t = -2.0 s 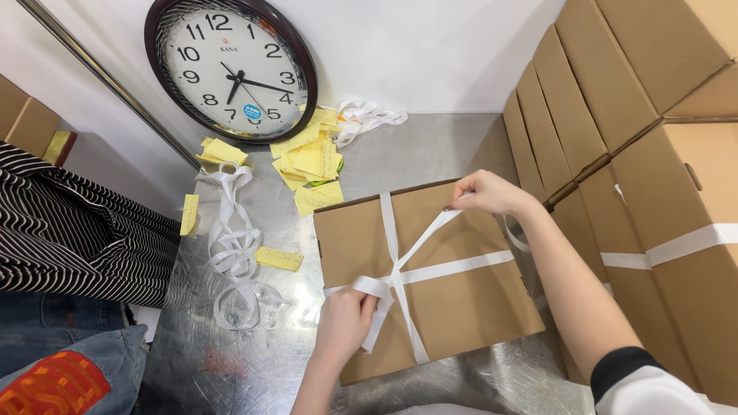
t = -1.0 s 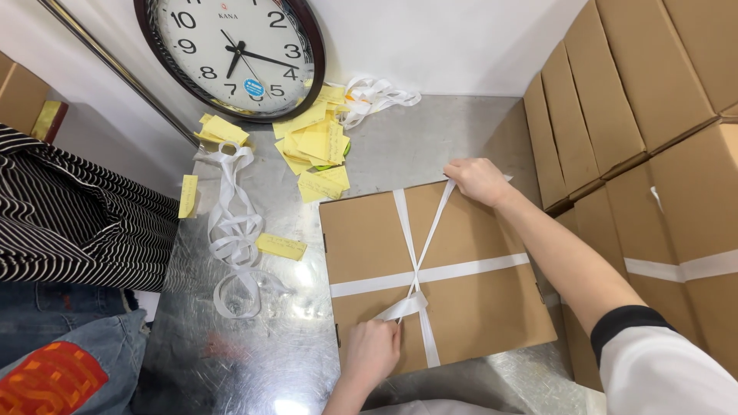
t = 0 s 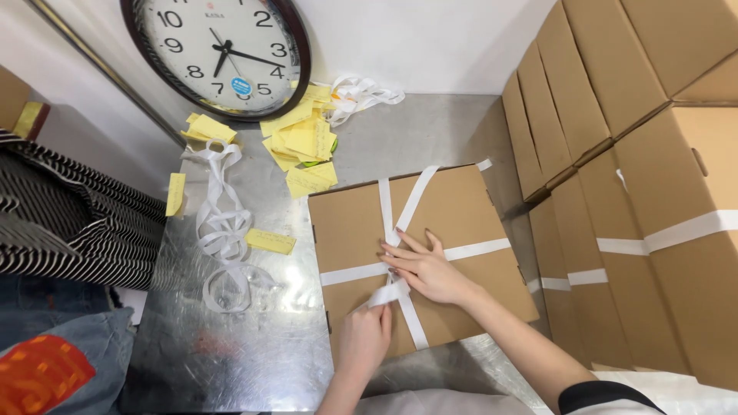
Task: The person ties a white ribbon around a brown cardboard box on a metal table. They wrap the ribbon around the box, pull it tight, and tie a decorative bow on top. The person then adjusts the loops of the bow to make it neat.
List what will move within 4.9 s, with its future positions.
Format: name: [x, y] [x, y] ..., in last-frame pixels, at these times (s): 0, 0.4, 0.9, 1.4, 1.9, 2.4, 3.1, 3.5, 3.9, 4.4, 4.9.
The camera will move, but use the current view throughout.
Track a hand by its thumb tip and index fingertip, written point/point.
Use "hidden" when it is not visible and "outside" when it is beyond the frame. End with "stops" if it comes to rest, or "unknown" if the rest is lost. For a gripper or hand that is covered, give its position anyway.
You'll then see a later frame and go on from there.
white ribbon: [393, 263] [391, 270] [390, 273] [390, 274] [389, 274] [387, 278] [393, 281] [399, 278] [401, 274] [399, 269] [399, 262]
left hand: [387, 307]/[382, 320] [339, 311]/[339, 323] [223, 344]/[213, 333] [355, 298]/[346, 286] [356, 308]/[352, 316] [372, 299]/[373, 312] [391, 312]/[396, 318] [406, 320]/[412, 336] [404, 304]/[406, 304] [399, 280]/[383, 259] [399, 268]/[403, 266]
right hand: [398, 268]/[379, 258] [396, 279]/[378, 261] [395, 281]/[377, 264] [391, 286]/[378, 266] [389, 290]/[379, 267] [388, 298]/[377, 263] [387, 280]/[384, 277] [395, 267]/[387, 271] [397, 269]/[391, 274] [398, 267]/[393, 268] [421, 251]/[407, 234]

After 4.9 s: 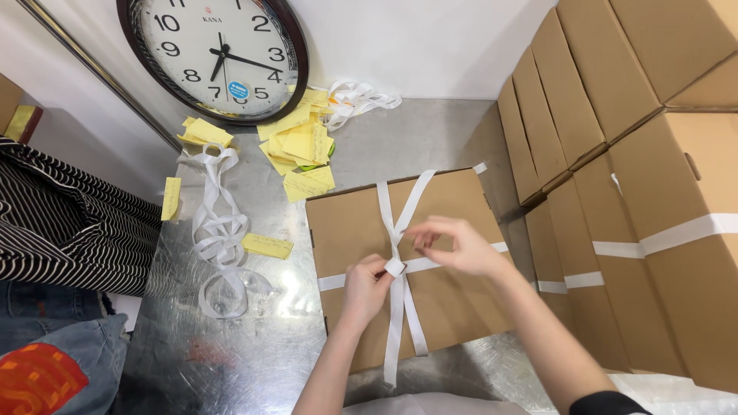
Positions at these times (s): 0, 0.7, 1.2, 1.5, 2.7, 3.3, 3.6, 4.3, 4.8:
white ribbon: [397, 265] [395, 263] [394, 264] [396, 264] [406, 257] [410, 245] stops
left hand: [396, 271]/[401, 269] [393, 268]/[396, 270] [393, 269]/[394, 271] [392, 269]/[394, 270] [404, 262]/[405, 262] [417, 251]/[420, 241] [416, 250]/[417, 242] stops
right hand: [418, 253]/[405, 237] [408, 234]/[406, 227] [407, 236]/[404, 226] [410, 237]/[410, 229] [431, 233]/[432, 227] [432, 229]/[433, 224] [431, 211]/[433, 210] [410, 231]/[414, 237] [416, 231]/[415, 246]

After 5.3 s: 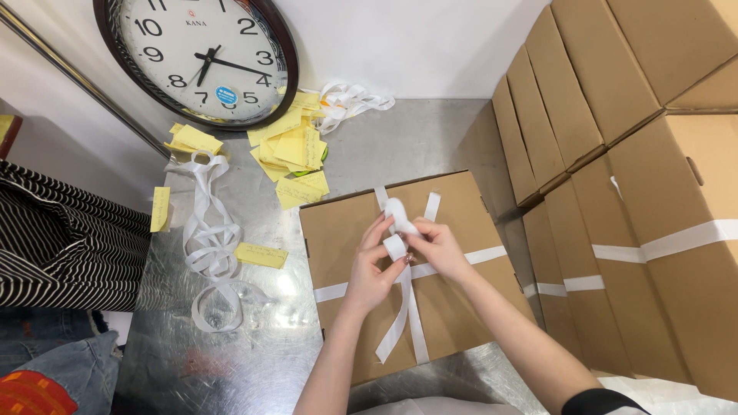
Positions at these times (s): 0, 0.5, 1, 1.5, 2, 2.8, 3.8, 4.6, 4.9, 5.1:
white ribbon: [401, 252] [407, 262] [400, 265] [398, 267] [395, 273] [387, 270] [394, 267] stops
left hand: [409, 258]/[411, 243] [396, 263]/[404, 277] [387, 276]/[387, 291] [387, 278]/[388, 288] [378, 266]/[382, 280] [377, 246]/[388, 249] [386, 264]/[377, 277] [376, 258]/[376, 251] [383, 264]/[385, 262] [393, 263]/[395, 262]
right hand: [402, 238]/[400, 243] [415, 220]/[409, 225] [418, 220]/[417, 229] [391, 231]/[390, 243] [387, 253]/[383, 255] [381, 264]/[383, 268] [384, 253]/[381, 254] [384, 250]/[387, 255] [381, 247]/[376, 248] [381, 244]/[374, 242]

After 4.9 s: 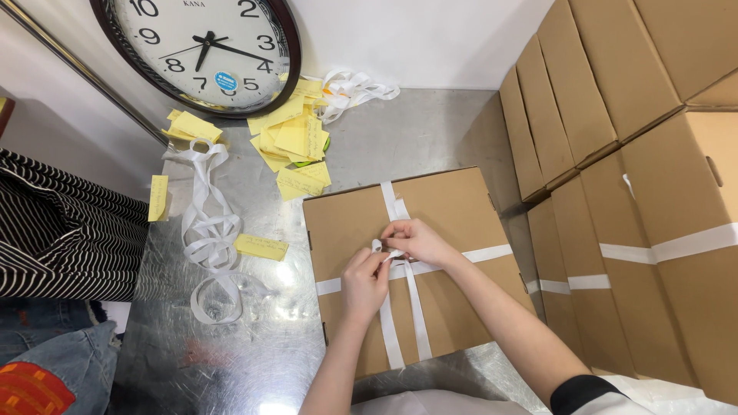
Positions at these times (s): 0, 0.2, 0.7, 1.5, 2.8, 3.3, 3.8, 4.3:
white ribbon: [397, 259] [399, 258] [396, 255] [401, 255] [409, 256] [408, 258] [414, 268] [414, 268]
brown cardboard box: [415, 267] [415, 267] [415, 267] [415, 267] [415, 267] [415, 267] [417, 271] [426, 287]
left hand: [387, 260]/[389, 259] [398, 259]/[399, 259] [390, 247]/[391, 248] [376, 257]/[384, 262] [350, 262]/[354, 255] [336, 274]/[322, 258] [344, 313]/[322, 292] [349, 319]/[324, 296]
right hand: [385, 243]/[380, 244] [385, 240]/[378, 237] [391, 256]/[398, 242] [409, 244]/[417, 250] [466, 227]/[467, 223] [437, 258]/[435, 248] [496, 261]/[507, 253] [511, 295]/[540, 282]

